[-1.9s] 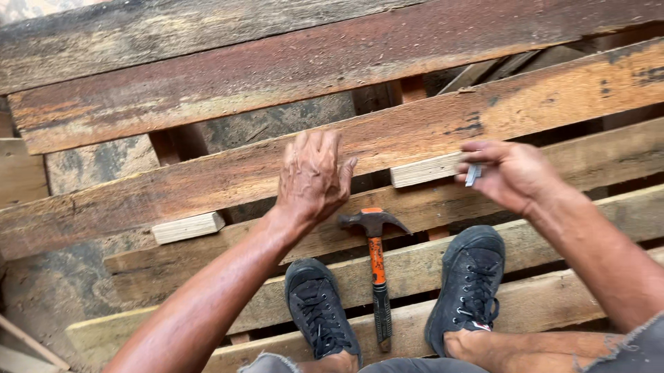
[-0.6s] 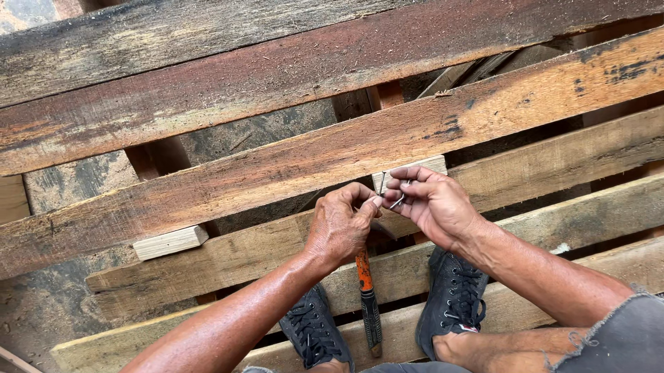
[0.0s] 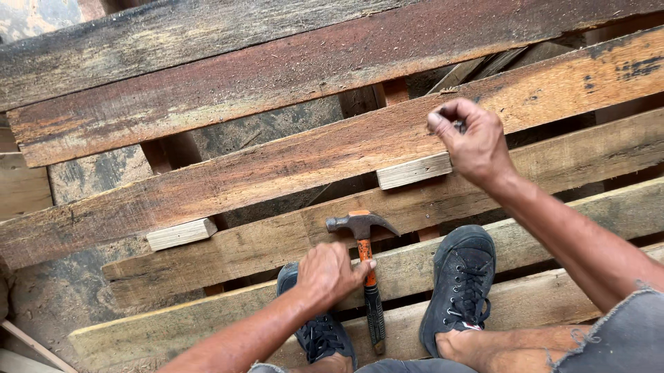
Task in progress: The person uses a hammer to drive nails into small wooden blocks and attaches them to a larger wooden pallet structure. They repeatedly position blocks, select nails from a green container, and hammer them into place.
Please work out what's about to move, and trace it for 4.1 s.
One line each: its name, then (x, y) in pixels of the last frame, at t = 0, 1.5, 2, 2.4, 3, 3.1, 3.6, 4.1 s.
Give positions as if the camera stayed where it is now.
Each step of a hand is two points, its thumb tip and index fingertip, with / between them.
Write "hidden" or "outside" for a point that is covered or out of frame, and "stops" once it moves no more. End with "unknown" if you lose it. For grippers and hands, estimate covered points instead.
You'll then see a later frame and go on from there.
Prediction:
claw hammer with orange and black handle: (368, 269) (380, 160) (369, 172) (371, 183) (374, 142) (385, 172) (356, 153) (369, 159)
small bunch of steel nails: (456, 124) hidden hidden hidden hidden hidden hidden (474, 130)
left hand: (373, 260)/(340, 273) (366, 187)/(360, 183) (362, 191)/(354, 182) (358, 200)/(352, 189) (362, 171)/(349, 172) (378, 190)/(365, 185) (345, 181)/(338, 178) (359, 188)/(344, 184)
right hand: (432, 119)/(433, 123) (416, 118)/(412, 128) (432, 101)/(427, 92) (430, 102)/(426, 97) (431, 105)/(428, 100) (431, 110)/(427, 102) (474, 88)/(480, 95) (474, 123)/(469, 108)

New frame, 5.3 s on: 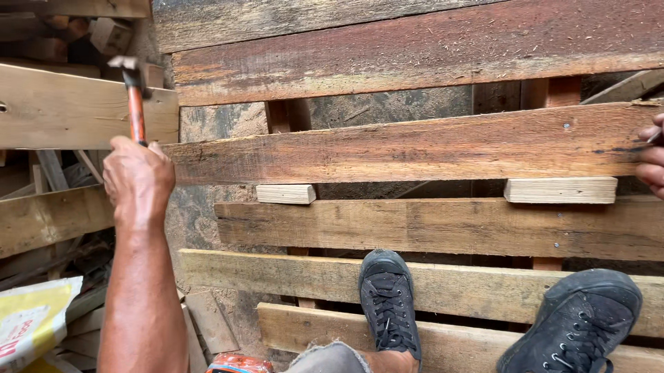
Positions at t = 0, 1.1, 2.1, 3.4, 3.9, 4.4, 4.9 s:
claw hammer with orange and black handle: (137, 119) (320, 186) (449, 205) (572, 211) (581, 194) (567, 239) (552, 196)
steel nail: hidden (645, 113) (589, 155) hidden (617, 144) hidden hidden
left hand: (151, 145)/(140, 157) (320, 208)/(309, 209) (422, 225)/(405, 230) (509, 228)/(476, 231) (508, 219)/(478, 219) (512, 236)/(491, 230) (507, 213)/(470, 213)

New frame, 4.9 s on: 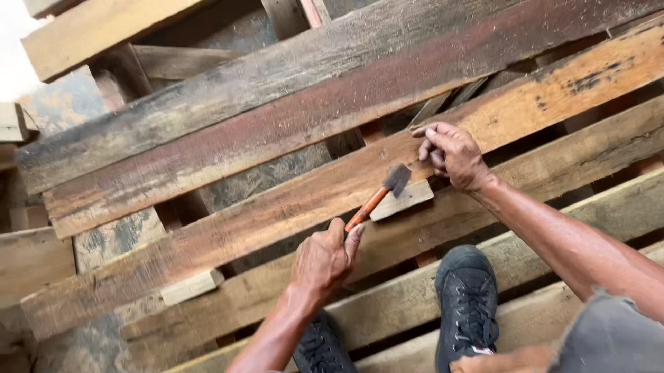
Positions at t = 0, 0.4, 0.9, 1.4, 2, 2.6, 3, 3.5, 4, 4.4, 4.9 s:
claw hammer with orange and black handle: (366, 210) (365, 211) (354, 206) (313, 214) (313, 214) (313, 214) (313, 214) (313, 214) (313, 214) (324, 197) (194, 51)
small pale wooden block: (192, 287) (192, 287) (192, 287) (192, 287) (148, 285) (318, 240) (342, 242) (327, 225) (345, 94) (261, 55) outside
small pale wooden block: (403, 200) (403, 200) (403, 200) (403, 200) (380, 200) (339, 271) (358, 259) (329, 246) (335, 122) (265, 88) (288, 0)
left hand: (361, 232)/(341, 242) (361, 231)/(342, 238) (351, 228)/(332, 240) (274, 236)/(246, 240) (183, 266)/(125, 274) (324, 257)/(304, 248) (357, 280)/(330, 254) (319, 273)/(316, 210) (309, 229)/(282, 187) (316, 218)/(314, 217) (207, 73)/(185, 76)
right hand: (428, 130)/(414, 132) (447, 165)/(442, 173) (419, 186)/(435, 177) (430, 164)/(452, 164) (381, 195)/(404, 175) (342, 240)/(343, 197) (366, 210)/(356, 213) (345, 269)/(331, 186) (343, 157)/(396, 107) (282, 106)/(310, 52) (302, 27)/outside

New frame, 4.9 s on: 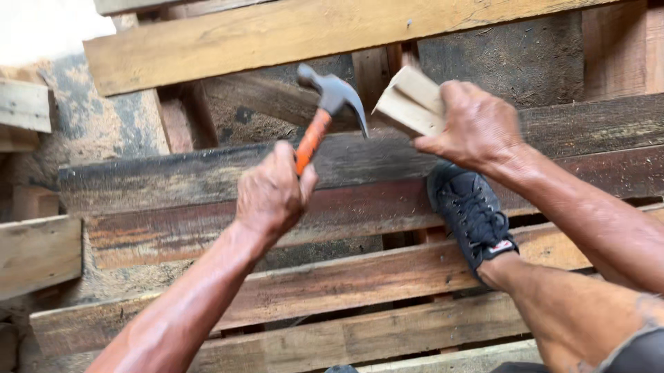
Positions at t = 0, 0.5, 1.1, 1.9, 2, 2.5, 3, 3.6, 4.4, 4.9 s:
claw hammer with orange and black handle: (307, 148) outside outside stops
small pale wooden block: (419, 90) (395, 70) (394, 71) (377, 115) (327, 128) (162, 118) (162, 113) (162, 112) (159, 103) (159, 103)
small pale wooden block: (407, 114) (401, 83) (408, 78) (406, 60) (405, 61) (415, 55) (414, 55) (409, 45) stops
left hand: (312, 168)/(290, 167) (359, 11)/outside (400, 74)/(367, 81) (362, 106)/(351, 101) (310, 117)/(300, 110) (122, 117)/(129, 111) (137, 108)/(138, 108) (153, 104)/(134, 117) outside outside
right hand: (414, 144)/(447, 107) (417, 106)/(415, 51) (421, 105)/(411, 53) (417, 51)/(421, 61) (412, 57)/(421, 63) (421, 56)/(436, 66) (430, 64)/(451, 65) (431, 71)/(448, 71) outside outside

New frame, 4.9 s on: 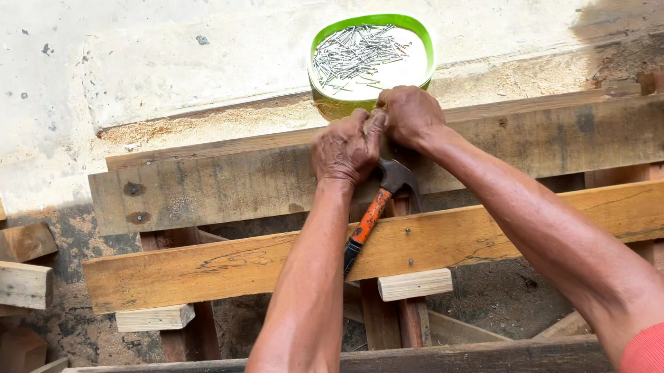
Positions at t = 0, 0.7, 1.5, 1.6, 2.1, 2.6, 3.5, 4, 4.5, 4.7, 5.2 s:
green plastic container of nails: (371, 62) (373, 56) (388, 40) (401, 32) (511, 144) (547, 223) (541, 215) stops
left hand: (384, 116)/(366, 124) (391, 117)/(364, 127) (395, 119)/(363, 121) (395, 121)/(362, 120) (424, 169)/(400, 163) (458, 229)/(439, 218) (509, 242)/(512, 247) (499, 232)/(494, 232) (506, 237)/(505, 235) (518, 240)/(516, 238) (510, 239)/(510, 238)
right hand: (377, 109)/(378, 110) (375, 98)/(380, 91) (407, 83)/(406, 86) (421, 80)/(418, 83) (514, 217)/(514, 214) (536, 277)/(541, 252) (541, 253)/(533, 242) (525, 237)/(530, 234) (519, 241)/(528, 237) (522, 245)/(528, 239) (531, 248)/(537, 243)

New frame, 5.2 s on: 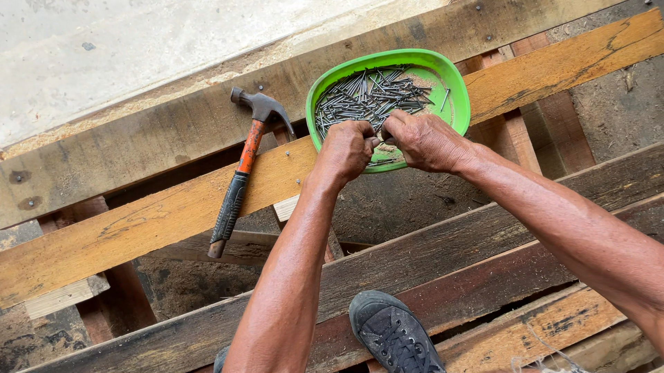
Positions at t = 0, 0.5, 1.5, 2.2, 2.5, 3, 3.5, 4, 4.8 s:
handful of steel nails: (375, 139) (374, 133) (335, 146) (345, 133) (368, 133) (372, 130) (327, 145) (330, 143) (357, 139)
left hand: (375, 140)/(378, 140) (372, 127)/(377, 130) (333, 138)/(340, 138) (345, 138)/(352, 138) (365, 137)/(371, 137) (368, 137)/(376, 140) (324, 146)/(331, 150) (332, 147)/(340, 150) (360, 148)/(366, 149)
right hand: (390, 140)/(393, 135) (377, 133)/(386, 110) (373, 139)/(376, 136) (381, 128)/(381, 125) (380, 132)/(381, 129) (379, 124)/(379, 128) (368, 138)/(365, 134) (372, 133)/(375, 132) (360, 135)/(366, 130)

